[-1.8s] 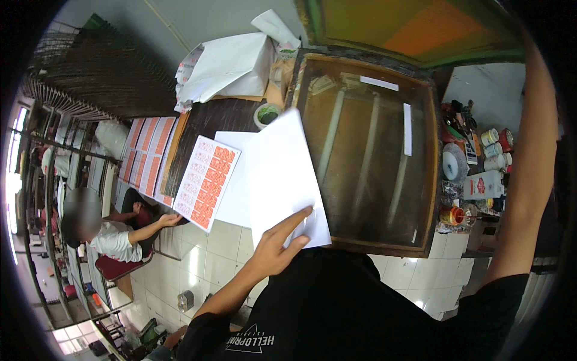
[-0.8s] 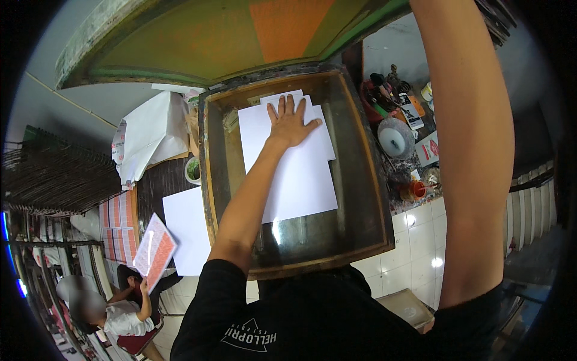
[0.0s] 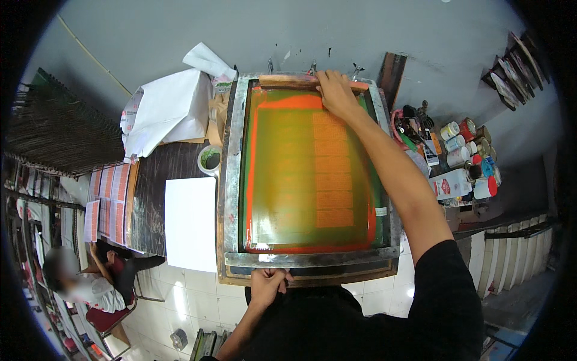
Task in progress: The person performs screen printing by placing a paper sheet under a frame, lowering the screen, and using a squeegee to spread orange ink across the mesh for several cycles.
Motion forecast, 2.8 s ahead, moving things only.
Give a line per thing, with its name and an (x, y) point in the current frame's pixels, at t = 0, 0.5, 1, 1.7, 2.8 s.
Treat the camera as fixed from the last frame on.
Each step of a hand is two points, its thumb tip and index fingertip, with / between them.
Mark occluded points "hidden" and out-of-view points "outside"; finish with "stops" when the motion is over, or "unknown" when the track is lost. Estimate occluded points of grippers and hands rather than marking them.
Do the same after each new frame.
metal screen printing frame with green mesh: (308, 171) (312, 172) (312, 175) (309, 166) (315, 188)
wooden squeegee: (311, 83) (315, 108) (317, 235) (312, 220) (320, 102)
left hand: (283, 270)/(290, 278) (284, 266)/(290, 276) (283, 261)/(289, 266) (270, 265)/(286, 264) (252, 284)/(282, 268)
right hand: (318, 87)/(318, 75) (323, 113)/(322, 101) (332, 238)/(328, 229) (321, 224)/(319, 213) (342, 106)/(346, 90)

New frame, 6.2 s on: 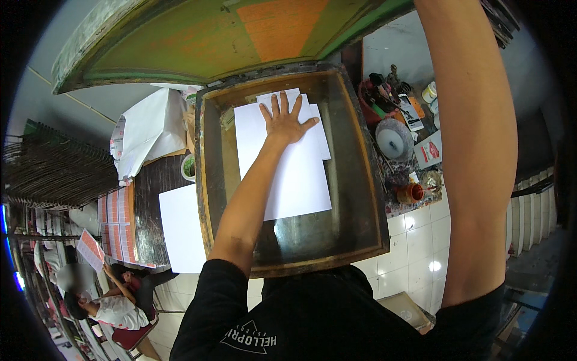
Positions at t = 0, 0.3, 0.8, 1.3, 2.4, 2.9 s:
metal screen printing frame with green mesh: (248, 32) (231, 78) (284, 154) (281, 160) (281, 161) (281, 155)
wooden squeegee: hidden (199, 29) (272, 68) (260, 83) (288, 215) (286, 195)
white paper sheet: (283, 158) (273, 169) stops
left hand: (319, 118)/(299, 95) (234, 151)/(241, 112) (273, 256)/(278, 265) (275, 258)/(279, 266) (264, 253)/(276, 247) (263, 257)/(278, 257)
right hand: outside outside (279, 72)/(278, 62) (265, 85)/(263, 74) (296, 219)/(298, 202) (294, 200)/(291, 186)

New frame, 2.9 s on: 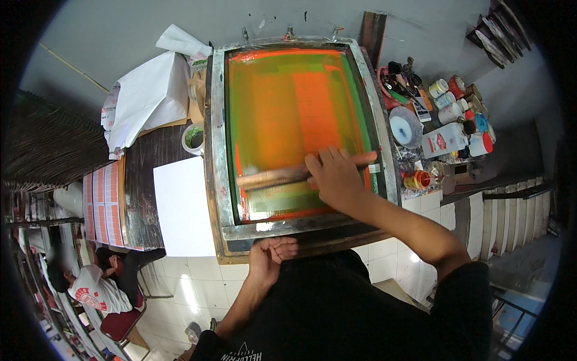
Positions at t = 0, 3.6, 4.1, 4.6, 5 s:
metal screen printing frame with green mesh: (298, 131) hidden hidden outside (302, 124)
wooden squeegee: (307, 172) hidden hidden hidden outside
white paper sheet: hidden (223, 205) (293, 144) (299, 134) hidden
left hand: (274, 239)/(290, 240) (255, 232)/(247, 208) (324, 120)/(309, 95) (335, 83)/(313, 63) (280, 237)/(285, 234)

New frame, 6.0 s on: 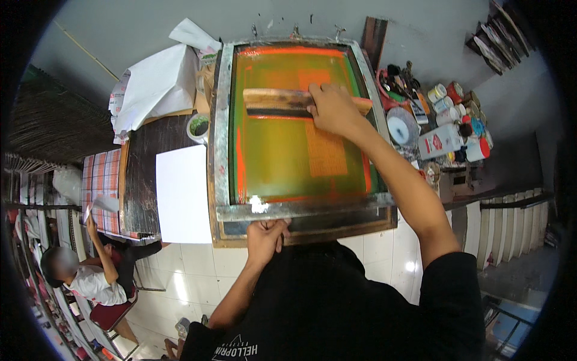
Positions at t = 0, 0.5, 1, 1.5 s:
wooden squeegee: (307, 104) (306, 165) (303, 160) (293, 60)
left hand: (287, 220)/(288, 228) (277, 220)/(287, 217) (274, 227)/(286, 222) (272, 234)/(287, 233)
right hand: (312, 107)/(315, 94) (315, 176)/(318, 158) (310, 164)/(311, 153) (299, 67)/(300, 49)

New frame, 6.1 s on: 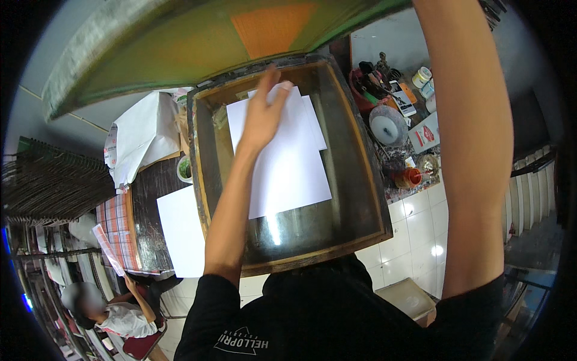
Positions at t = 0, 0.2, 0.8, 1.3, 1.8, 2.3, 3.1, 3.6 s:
metal screen printing frame with green mesh: (239, 36) (251, 115) (275, 152) (277, 154) (277, 151) (275, 150) (275, 155) (277, 165)
wooden squeegee: hidden (227, 26) (257, 68) (265, 85) (285, 207) (285, 212) (257, 89) (245, 85)
left hand: (288, 85)/(272, 68) (199, 193)/(212, 153) (279, 254)/(284, 260) (279, 251)/(285, 258) (276, 247)/(282, 254) (267, 252)/(279, 244) (266, 261)/(281, 261) (247, 265)/(269, 255)
right hand: outside outside (265, 71)/(260, 61) (265, 87)/(267, 71) (291, 206)/(293, 193) (293, 220)/(292, 201) (264, 97)/(261, 81) (256, 84)/(261, 67)

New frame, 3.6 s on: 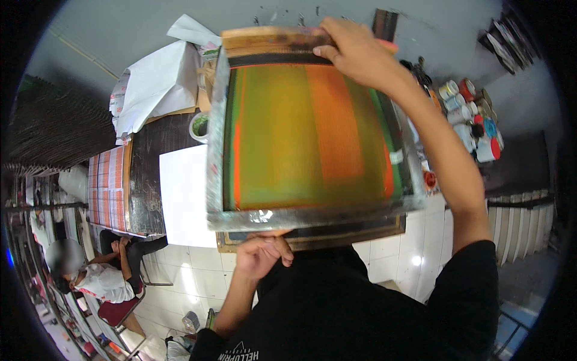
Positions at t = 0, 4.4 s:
metal screen printing frame with green mesh: (311, 137) (284, 17)
wooden squeegee: (307, 45) outside
left hand: (262, 238)/(288, 230) (325, 54)/(315, 35)
right hand: (321, 48)/(328, 33) outside

